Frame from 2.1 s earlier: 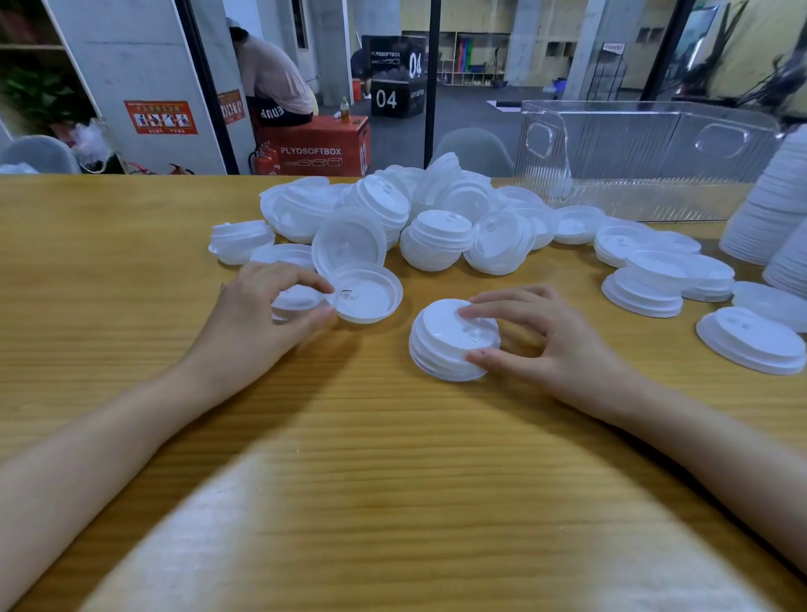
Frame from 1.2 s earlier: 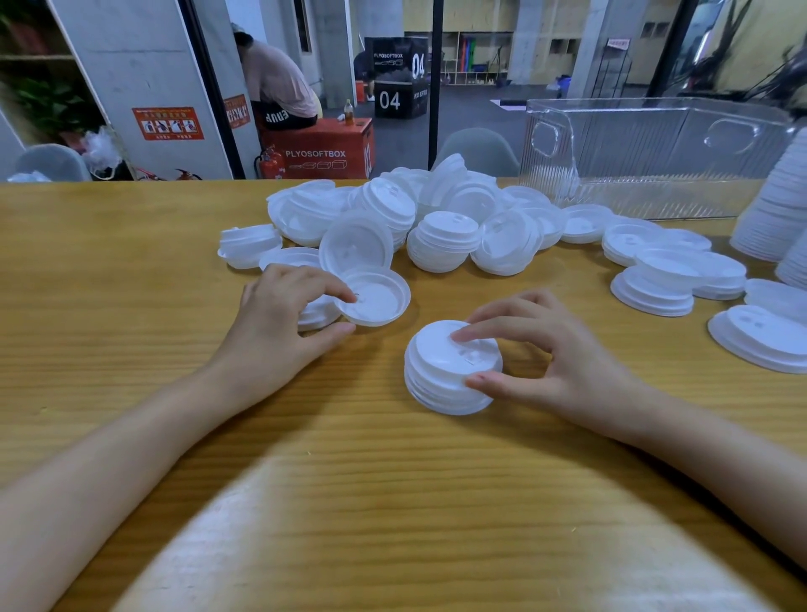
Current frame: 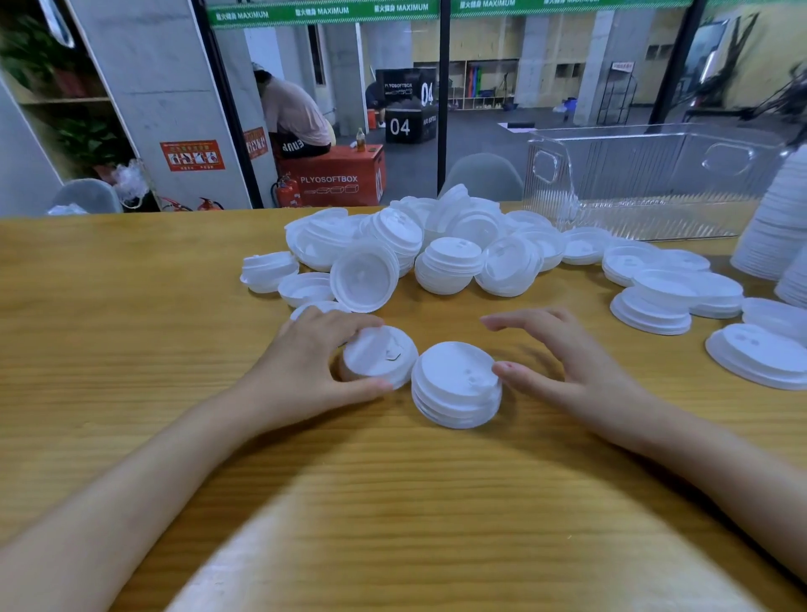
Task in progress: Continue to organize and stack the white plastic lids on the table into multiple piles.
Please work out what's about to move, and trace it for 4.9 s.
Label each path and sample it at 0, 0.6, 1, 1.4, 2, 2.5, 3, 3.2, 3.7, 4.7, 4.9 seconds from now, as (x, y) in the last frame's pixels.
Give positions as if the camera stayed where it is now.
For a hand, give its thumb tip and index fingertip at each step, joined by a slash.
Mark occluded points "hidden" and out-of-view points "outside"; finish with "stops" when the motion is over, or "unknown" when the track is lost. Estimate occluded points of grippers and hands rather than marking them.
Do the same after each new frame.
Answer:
white plastic lid: (380, 357) (460, 366) (460, 366) (460, 366) (457, 366) (457, 366) hidden hidden hidden hidden hidden
white plastic lid: (319, 310) (319, 310) (319, 310) (319, 310) (322, 325) (400, 308) (457, 366) stops
white plastic lid: (364, 275) (364, 275) (364, 275) (364, 275) (364, 275) (364, 275) (364, 275) (364, 275) (364, 275) (407, 317) (384, 330)
white plastic lid: (453, 254) (453, 254) (453, 254) (453, 254) (453, 254) (453, 254) (453, 254) (453, 254) (453, 254) (451, 278) (484, 300)
white plastic lid: hidden hidden hidden hidden hidden hidden (388, 285) (388, 285) (388, 285) (357, 332) (329, 356)
small stack of white plastic lids: (393, 235) (393, 235) (393, 235) (393, 235) (393, 235) (393, 235) (393, 235) (393, 235) (393, 235) (385, 250) (370, 260)
left hand: (392, 382)/(388, 325) (475, 420)/(463, 338) (478, 411)/(467, 339) (474, 404)/(470, 340) (338, 346)/(320, 304) (396, 335)/(390, 290) (456, 399)/(451, 338) (457, 401)/(454, 345) (391, 318)/(402, 314) (396, 273)/(406, 266) (366, 289)/(383, 285)
right hand: (499, 367)/(477, 326) (527, 325)/(506, 300) (504, 325)/(498, 317) (511, 337)/(491, 321) (506, 352)/(478, 324) (491, 383)/(465, 333) (513, 347)/(479, 317) (510, 346)/(479, 318) (525, 329)/(490, 304) (456, 272)/(438, 257) (496, 293)/(464, 275)

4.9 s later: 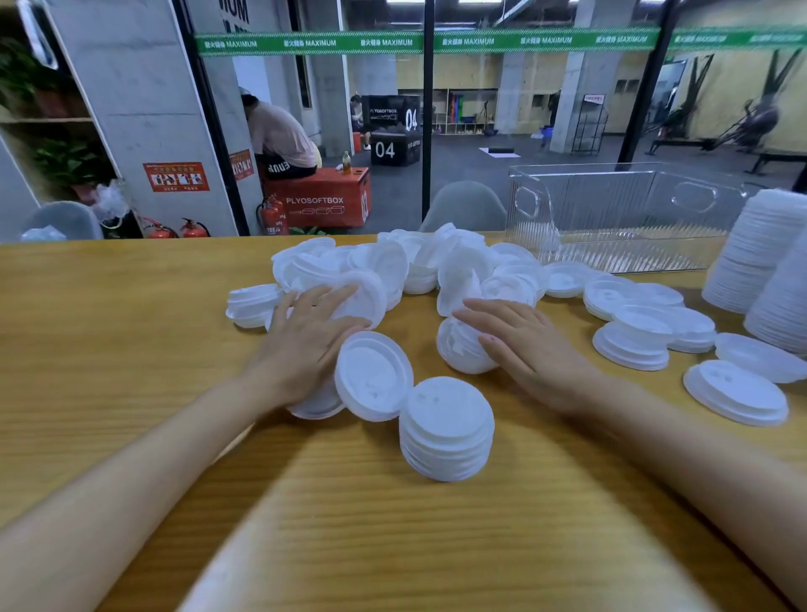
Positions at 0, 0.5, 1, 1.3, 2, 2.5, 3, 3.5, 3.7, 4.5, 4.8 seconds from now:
white plastic lid: (373, 376) (384, 416) stops
white plastic lid: (472, 341) (505, 351) (536, 364) (532, 368) (504, 363) (452, 401) (455, 403) (455, 403) (455, 403) hidden hidden
white plastic lid: hidden hidden hidden hidden hidden hidden (525, 377) (522, 368) (525, 353) (454, 398) (455, 401)
white plastic lid: (317, 399) (299, 390) stops
small stack of white plastic lids: (358, 299) (366, 321) (364, 326) stops
left hand: (354, 330)/(370, 321) (378, 318)/(388, 289) (384, 338)/(396, 325) (415, 397)/(432, 369) (412, 401)/(426, 361) (399, 389)/(417, 348) (409, 402)/(427, 366) (406, 403)/(427, 373) (410, 410)/(427, 379) (400, 397)/(415, 358) (413, 399)/(425, 360)
right hand: (483, 334)/(451, 313) (499, 364)/(476, 319) (518, 391)/(508, 332) (536, 380)/(521, 339) (511, 392)/(496, 346) (457, 443)/(442, 392) (513, 390)/(501, 334) (521, 404)/(514, 341) (518, 387)/(520, 337) (473, 443)/(449, 389) (478, 435)/(456, 374)

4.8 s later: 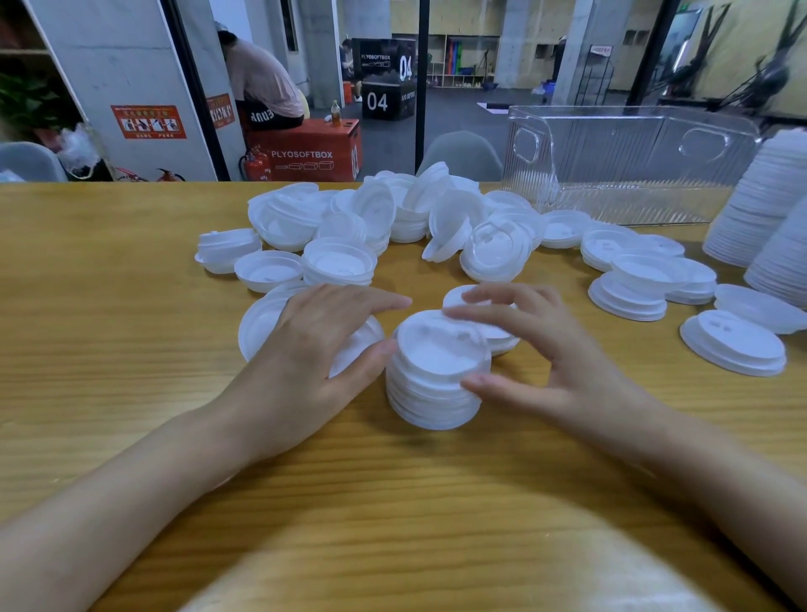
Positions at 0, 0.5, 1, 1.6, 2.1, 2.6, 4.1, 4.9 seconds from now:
white plastic lid: hidden (485, 324) (514, 293) (524, 298) (533, 284) (446, 329) (445, 337) hidden
white plastic lid: hidden hidden hidden hidden (522, 309) (522, 309) (524, 296) (443, 324)
white plastic lid: (478, 313) (477, 306) (495, 312) (524, 323) stops
left hand: (395, 339)/(410, 299) (409, 362)/(423, 327) (406, 363)/(426, 328) (405, 362)/(424, 329) (405, 360)/(423, 321) (391, 332)/(399, 270) (404, 355)/(423, 319) (397, 340)/(412, 297)
right hand: (466, 377)/(443, 314) (502, 359)/(491, 323) (551, 282)/(547, 279) (535, 307)/(533, 272) (527, 299)/(537, 275) (471, 362)/(453, 318) (523, 319)/(519, 285) (462, 373)/(441, 316)

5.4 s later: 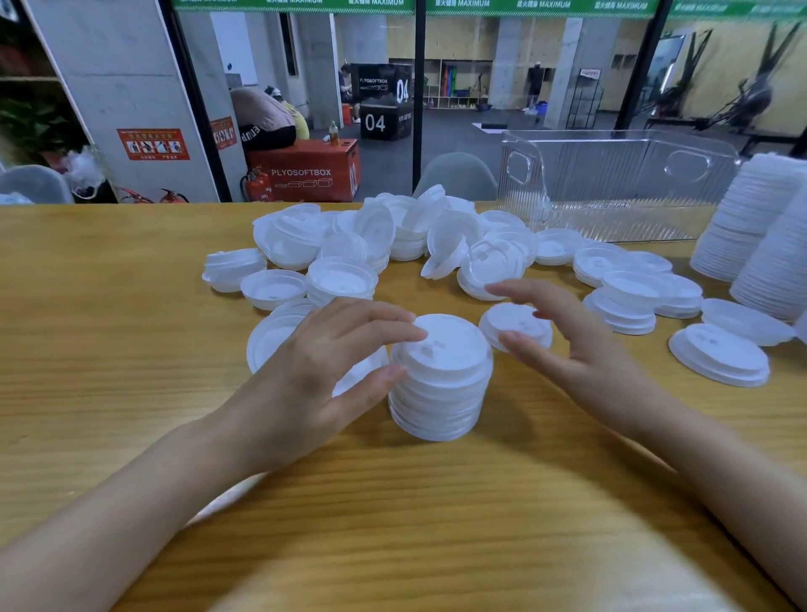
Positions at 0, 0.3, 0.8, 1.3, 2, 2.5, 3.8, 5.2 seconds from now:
white plastic lid: (361, 371) (361, 371) (361, 371) (361, 371) (361, 371) (336, 373) (366, 359) (378, 354)
white plastic lid: (516, 327) (516, 327) (516, 298) (445, 331) (443, 340) (441, 339) (441, 339) hidden
white plastic lid: hidden hidden hidden hidden hidden hidden (311, 341) (445, 334)
left hand: (401, 360)/(420, 331) (403, 364)/(422, 337) (400, 353)/(417, 315) (387, 340)/(403, 301) (375, 332)/(392, 309) (352, 410)/(357, 316) (335, 375)/(311, 310) (452, 395)/(435, 317)
right hand: (501, 337)/(486, 291) (517, 345)/(513, 307) (516, 312)/(516, 287) (472, 375)/(452, 327) (474, 373)/(451, 323) (498, 352)/(469, 317) (514, 351)/(485, 312) (504, 355)/(479, 331)

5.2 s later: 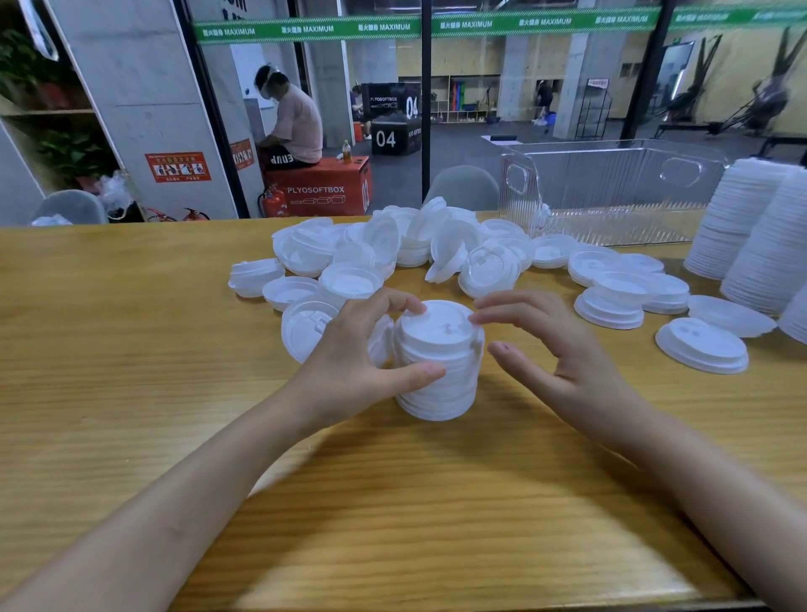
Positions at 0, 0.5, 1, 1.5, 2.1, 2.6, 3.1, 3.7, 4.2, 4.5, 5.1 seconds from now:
white plastic lid: (381, 341) (363, 350) (367, 278) (447, 313) (443, 324) (426, 326) stops
white plastic lid: (309, 331) (309, 331) (309, 331) (309, 331) (309, 331) (309, 331) (309, 331) (309, 331) (305, 337) (318, 352) (321, 368)
left hand: (443, 373)/(430, 310) (379, 391)/(395, 298) (398, 315)/(364, 235) (465, 346)/(454, 298) (427, 349)/(427, 303) (403, 368)/(399, 303) (424, 386)/(407, 296) (350, 317)/(337, 274) (341, 373)/(313, 292) (333, 358)/(313, 287) (349, 403)/(348, 319)
right hand: (490, 340)/(469, 322) (489, 342)/(470, 321) (494, 337)/(475, 316) (514, 313)/(492, 298) (486, 345)/(472, 312) (455, 354)/(449, 312) (453, 360)/(444, 315) (487, 334)/(471, 298) (487, 335)/(474, 308) stops

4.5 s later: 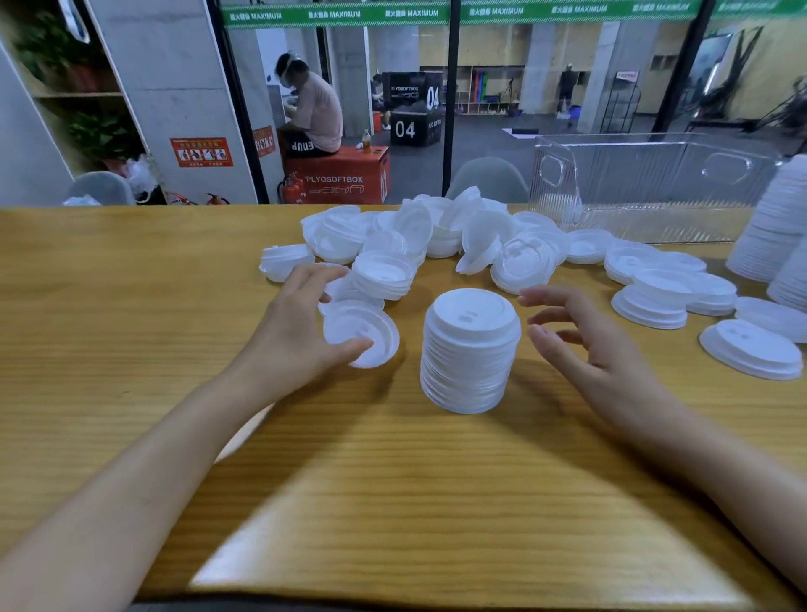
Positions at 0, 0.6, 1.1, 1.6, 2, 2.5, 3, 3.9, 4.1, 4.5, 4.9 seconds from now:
stack of white plastic lids: (468, 353) (468, 353) (468, 353) (468, 353) (468, 353) (471, 350) (524, 326) stops
white plastic lid: (362, 337) (371, 353) (374, 286) (481, 287) (487, 304) (480, 306) (535, 285) stops
small stack of white plastic lids: (382, 275) (382, 275) (382, 275) (382, 275) (382, 275) (382, 275) (382, 275) (412, 275) (420, 275) (401, 274) (421, 290)
left hand: (368, 345)/(350, 272) (388, 390)/(385, 307) (390, 326)/(373, 251) (483, 329)/(460, 258) (480, 353)/(464, 281) (460, 405)/(445, 286) (513, 381)/(505, 260) (392, 268)/(407, 249) (415, 280)/(420, 260) (372, 290)/(397, 262) (395, 268)/(388, 247)
right hand: (535, 330)/(518, 299) (536, 331)/(516, 303) (536, 331)/(516, 302) (542, 324)/(525, 290) (531, 339)/(512, 300) (504, 385)/(511, 288) (529, 381)/(539, 268) (573, 311)/(552, 269) (580, 308)/(557, 267) stops

